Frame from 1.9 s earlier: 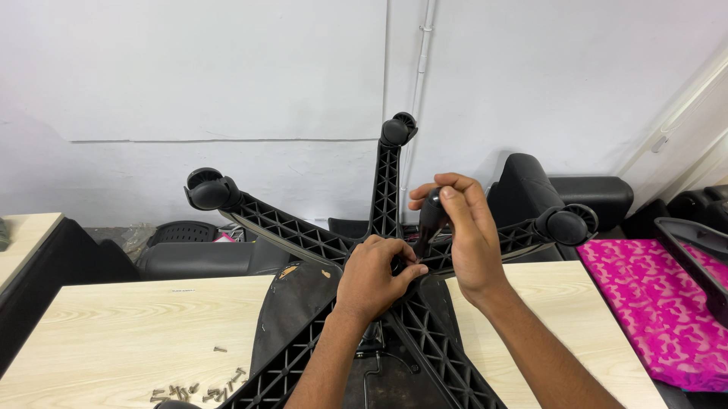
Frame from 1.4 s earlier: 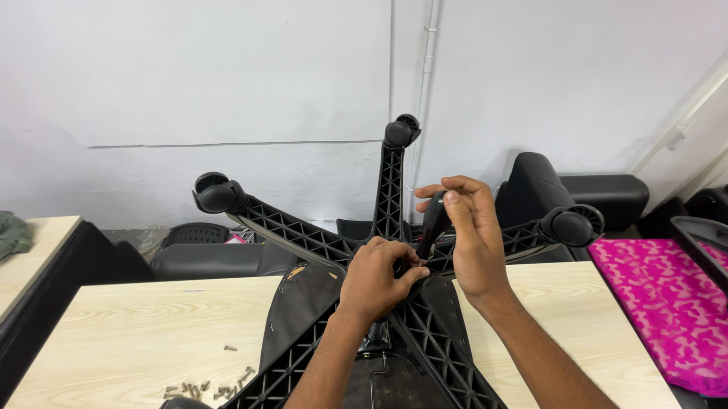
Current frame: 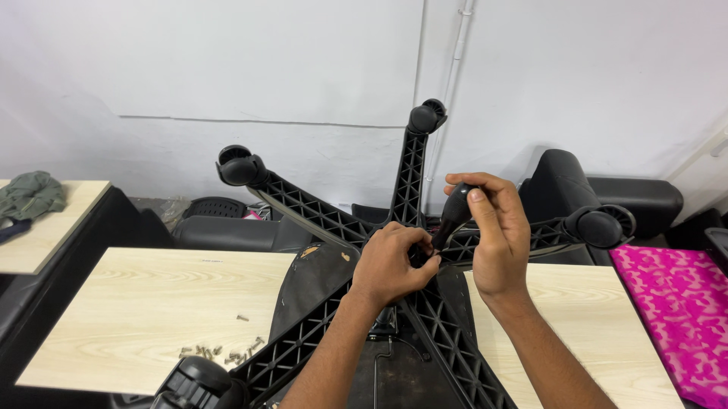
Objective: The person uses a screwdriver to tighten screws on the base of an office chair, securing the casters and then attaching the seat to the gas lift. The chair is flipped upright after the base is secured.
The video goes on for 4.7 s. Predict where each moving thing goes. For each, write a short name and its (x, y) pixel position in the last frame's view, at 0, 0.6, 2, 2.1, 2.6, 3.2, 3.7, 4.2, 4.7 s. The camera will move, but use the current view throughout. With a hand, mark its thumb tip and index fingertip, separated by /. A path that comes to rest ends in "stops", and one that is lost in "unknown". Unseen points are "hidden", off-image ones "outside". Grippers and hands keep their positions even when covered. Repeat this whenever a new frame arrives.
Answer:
black-handled screwdriver: (450, 219) (446, 220) (446, 219) (446, 220) (445, 219) (440, 223) (444, 215) (501, 203) (503, 217)
left hand: (436, 261)/(427, 255) (434, 258)/(426, 253) (431, 262)/(426, 253) (432, 262)/(423, 255) (428, 263)/(422, 254) (430, 262)/(422, 253) (433, 259)/(425, 239) (438, 273)/(438, 233) (429, 285)/(447, 244)
right hand: (475, 196)/(465, 183) (469, 201)/(460, 189) (464, 196)/(460, 182) (469, 199)/(459, 185) (469, 200)/(455, 185) (449, 202)/(445, 188) (458, 194)/(467, 168) (526, 181)/(536, 156) (514, 204)/(518, 174)

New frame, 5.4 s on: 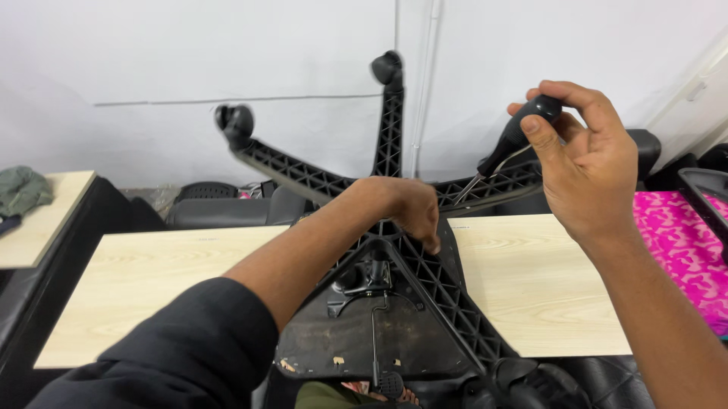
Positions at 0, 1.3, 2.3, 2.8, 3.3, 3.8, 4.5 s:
black-handled screwdriver: (505, 147) (449, 220) (327, 357) (347, 346) (350, 339) (372, 335) outside
black office chair with five-leg wheeled base: (378, 256) (375, 281) (260, 408) (260, 408) (260, 408) (260, 408) (362, 381)
left hand: (430, 251)/(421, 243) (448, 263)/(441, 259) (346, 345)/(352, 351) (343, 356)/(344, 350) (350, 339)/(351, 325) (358, 359)/(356, 333) (353, 314)/(323, 311)
right hand: (526, 121)/(538, 89) (444, 213)/(459, 166) (324, 363)/(328, 336) (350, 334)/(360, 312) (352, 334)/(358, 310) (360, 330)/(366, 322) (364, 403)/(359, 352)

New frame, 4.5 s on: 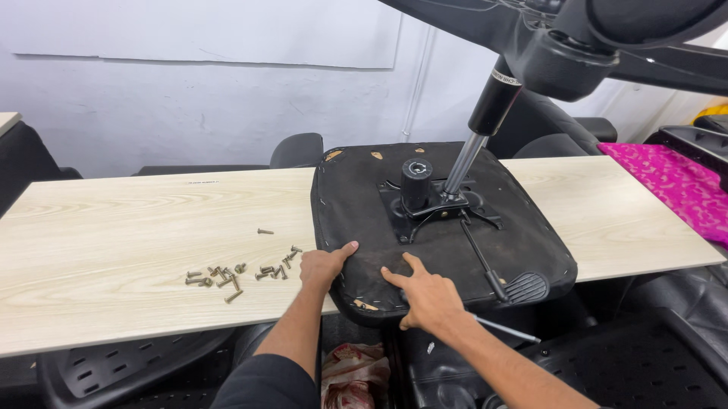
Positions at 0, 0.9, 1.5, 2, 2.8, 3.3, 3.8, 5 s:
black-handled screwdriver: (475, 318) (511, 308) (524, 285) (517, 241) (459, 171) (453, 170) (453, 172) (454, 166)
black office chair with five-leg wheeled base: (439, 209) (393, 192) (390, 191) (393, 200) (395, 181) stops
left hand: (356, 244)/(314, 262) (317, 216)/(291, 207) (317, 239)/(262, 220) (345, 272)/(291, 251) (444, 218)/(437, 217) (446, 219)/(436, 220) (446, 222)/(436, 222) (444, 216)/(434, 212)
right hand: (405, 331)/(383, 270) (455, 254)/(481, 251) (471, 249)/(490, 221) (477, 227)/(478, 208) (452, 139)/(462, 136) (445, 153)/(445, 146) (452, 146)/(454, 144) (453, 146)/(452, 140)

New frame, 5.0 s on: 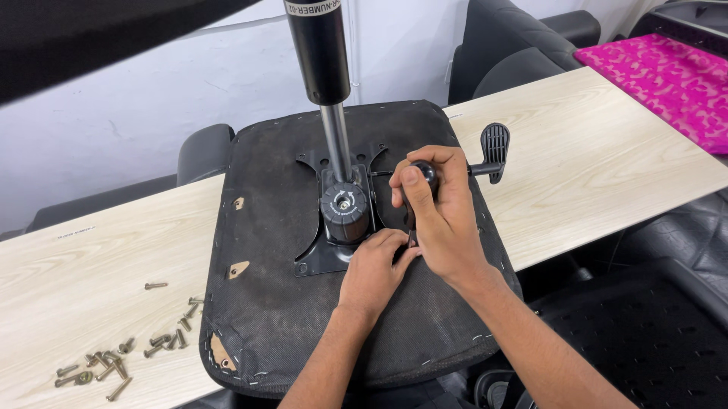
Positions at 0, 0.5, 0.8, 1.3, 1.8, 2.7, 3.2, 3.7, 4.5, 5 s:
black-handled screwdriver: (415, 201) (410, 197) (409, 202) (405, 201) stops
right hand: (410, 172)/(412, 159) (399, 169)/(404, 154) (415, 165)/(396, 159) (405, 172)/(388, 156) (411, 168)/(394, 156) (415, 165)/(396, 158) (423, 157)/(392, 162) (409, 162)/(384, 169) (415, 162)/(392, 157) (416, 164)/(382, 169)

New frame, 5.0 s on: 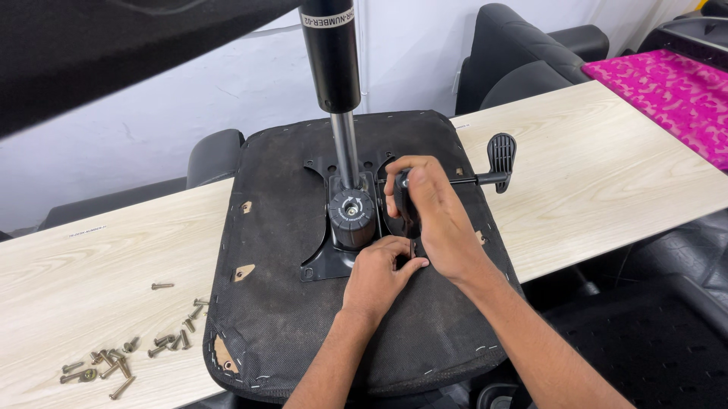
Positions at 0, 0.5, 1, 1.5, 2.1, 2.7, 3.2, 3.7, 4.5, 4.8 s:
black-handled screwdriver: (406, 204) (414, 202) (409, 196) (411, 199) (413, 198) (413, 202) (414, 201) (424, 198) (373, 152) (360, 159)
left hand: (427, 262)/(410, 258) (428, 264)/(409, 259) (427, 261)/(410, 257) (428, 263)/(409, 260) (427, 263)/(408, 259) (428, 264)/(408, 261) (428, 264)/(407, 261) (431, 259)/(415, 253) (366, 218)/(357, 206) (363, 218)/(356, 208)
right hand: (421, 170)/(388, 175) (407, 175)/(408, 171) (398, 182)/(396, 163) (405, 172)/(404, 165) (402, 184)/(405, 160) (413, 178)/(411, 166) (413, 178)/(414, 166) (426, 165)/(417, 145) (402, 119)/(357, 107) (378, 147)/(362, 121)

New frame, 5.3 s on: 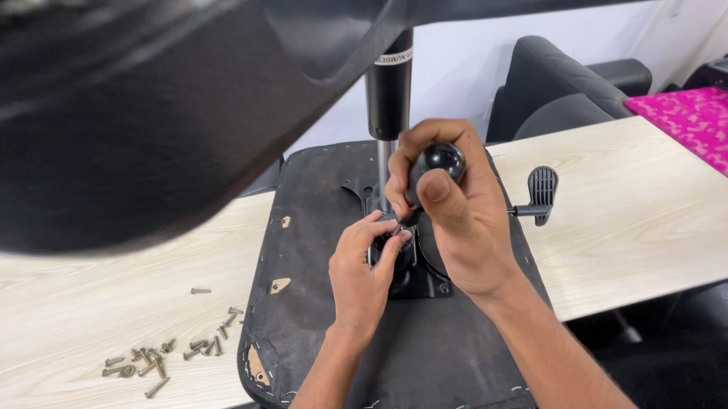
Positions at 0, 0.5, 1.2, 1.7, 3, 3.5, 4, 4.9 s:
black-handled screwdriver: (427, 182) (395, 166) (418, 145) (425, 166) (400, 169) (398, 170) (393, 167) (404, 159)
left hand: (402, 236)/(394, 226) (374, 225)/(366, 219) (399, 227)/(388, 218) (407, 234)/(396, 220) stops
right hand: (439, 189)/(404, 149) (348, 137)/(359, 168) (409, 81)/(406, 97) (419, 130)/(421, 121) (430, 154)/(411, 144) (410, 152)/(402, 138) (437, 131)/(387, 137) (438, 116)/(394, 120)

